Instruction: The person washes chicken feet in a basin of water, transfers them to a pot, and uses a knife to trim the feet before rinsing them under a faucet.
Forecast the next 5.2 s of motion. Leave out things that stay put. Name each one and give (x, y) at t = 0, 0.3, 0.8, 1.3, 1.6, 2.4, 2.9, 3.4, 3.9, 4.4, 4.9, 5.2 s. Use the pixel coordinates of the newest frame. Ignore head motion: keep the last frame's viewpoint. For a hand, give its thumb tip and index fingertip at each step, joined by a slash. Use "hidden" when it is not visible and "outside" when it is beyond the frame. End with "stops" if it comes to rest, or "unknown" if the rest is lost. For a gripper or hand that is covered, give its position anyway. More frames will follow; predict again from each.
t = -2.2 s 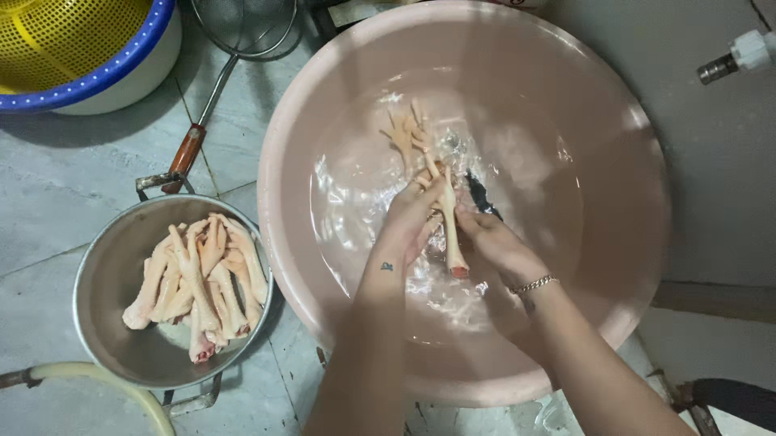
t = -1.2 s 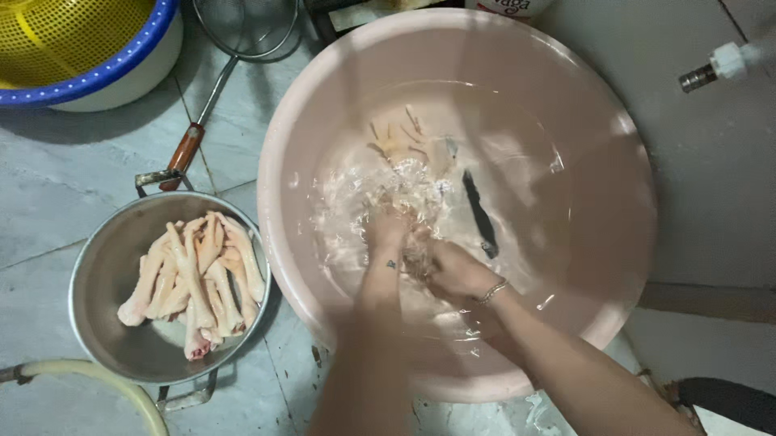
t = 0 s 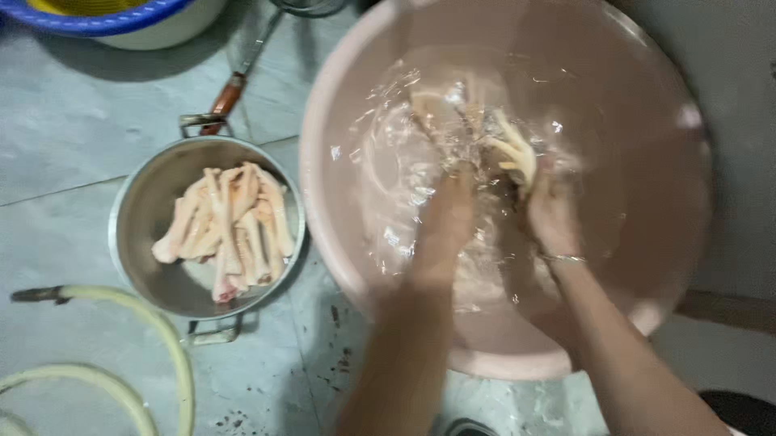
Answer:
pale chicken foot: (519, 157) (522, 147) (521, 155) (459, 147) (352, 225) (353, 231) (268, 190) stops
pale chicken foot: hidden hidden (460, 205) (206, 188) (221, 182) hidden hidden hidden hidden hidden hidden hidden
pale chicken foot: hidden hidden hidden hidden (388, 240) (388, 240) (428, 218) (457, 203) (479, 191) (471, 191) (472, 186) (450, 185)
left hand: (477, 179)/(459, 186) (482, 227)/(471, 167) (450, 254)/(450, 234) (216, 200)/(216, 173) (242, 210)/(231, 192) (193, 200)/(199, 189) (338, 210)/(326, 203) (433, 196)/(430, 189) (475, 224)/(463, 227) (481, 170)/(485, 180) (432, 128)/(489, 143) (466, 165)/(451, 161)
right hand: (535, 169)/(521, 204) (512, 186)/(511, 191) (535, 168)/(532, 193) (457, 197)/(448, 198) (345, 274)/(335, 270) (337, 279)/(334, 259) (436, 215)/(425, 210) (502, 220)/(502, 224) (513, 190)/(516, 193) (452, 224)/(474, 214) (457, 217)/(465, 240) (467, 227)/(458, 227)

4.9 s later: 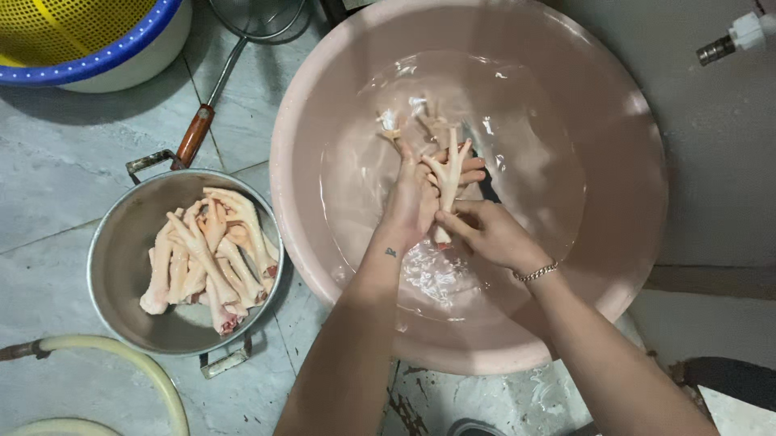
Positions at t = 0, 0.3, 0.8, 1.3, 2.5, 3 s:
pale chicken foot: (449, 191) (428, 192) (425, 200) hidden (160, 259) (160, 259)
pale chicken foot: (434, 127) (434, 127) (434, 127) (438, 149) (446, 178) (448, 185)
left hand: (401, 140)/(459, 148) (441, 172)/(426, 169) (409, 183)/(389, 186) (404, 210)/(399, 219) (469, 200)/(466, 179) (438, 141)/(455, 145)
right hand: (438, 223)/(449, 244) (450, 231)/(441, 232) (456, 215)/(459, 242) (456, 205)/(458, 211) (447, 237)/(443, 215) (448, 223)/(458, 199)

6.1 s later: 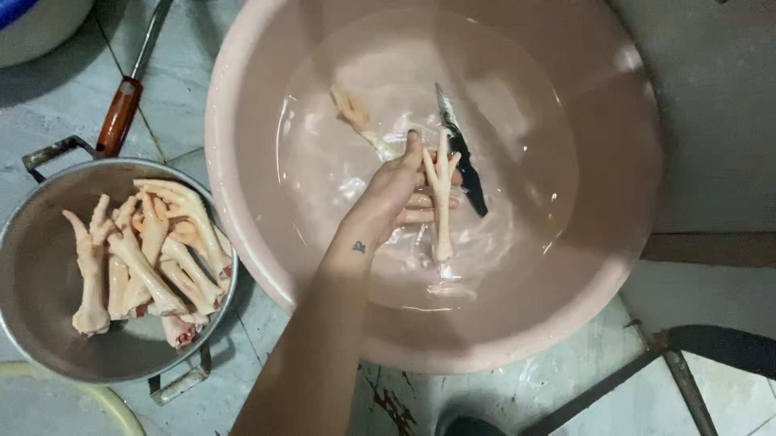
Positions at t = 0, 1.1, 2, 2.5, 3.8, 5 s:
pale chicken foot: (441, 203) (396, 193) (200, 251) stops
yellowish chicken foot: (363, 126) hidden (369, 120) (438, 146) (433, 135) (405, 203)
left hand: (415, 132)/(443, 165) (369, 128)/(389, 156) (189, 294)/(160, 249) (398, 101)/(419, 120) (354, 77)/(439, 66) (403, 182)/(397, 195)

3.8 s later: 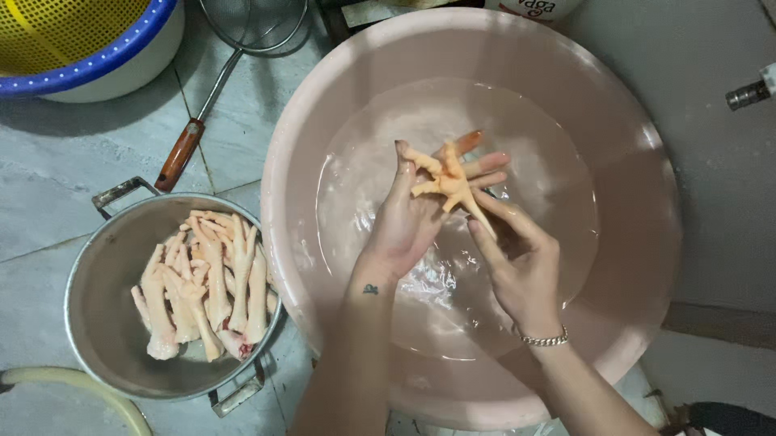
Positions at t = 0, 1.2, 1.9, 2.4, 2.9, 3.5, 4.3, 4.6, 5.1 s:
metal pot with two handles: (173, 296) (173, 296) (173, 296) (190, 294) (344, 254) (545, 200) (564, 163) (555, 163) (550, 167)
yellowish chicken foot: (463, 194) (428, 248) (431, 186) (238, 308) hidden hidden hidden hidden hidden
left hand: (399, 144)/(475, 138) (429, 230)/(421, 241) (275, 231)/(274, 217) (216, 369)/(240, 357) unknown
right hand: (468, 231)/(476, 199) (434, 275)/(445, 288) (447, 216)/(440, 249) (428, 209)/(399, 175) outside outside outside outside outside

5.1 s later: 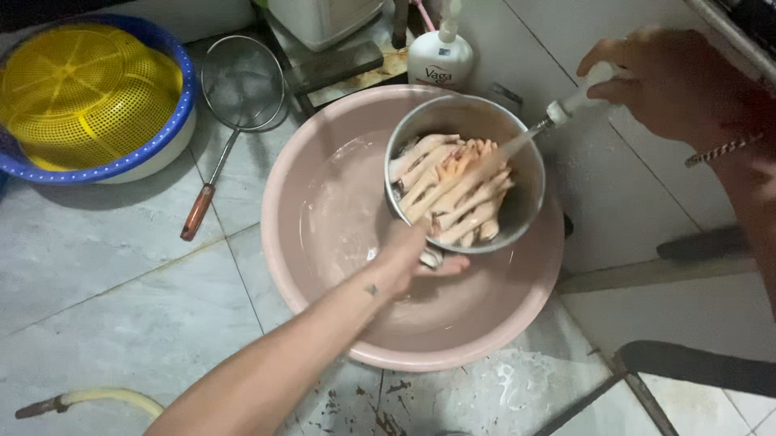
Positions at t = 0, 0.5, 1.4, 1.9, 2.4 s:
left hand: (435, 223)/(452, 237) (444, 253)/(452, 244) (438, 214)/(446, 216) (445, 242)/(453, 237) (449, 249)/(454, 240)

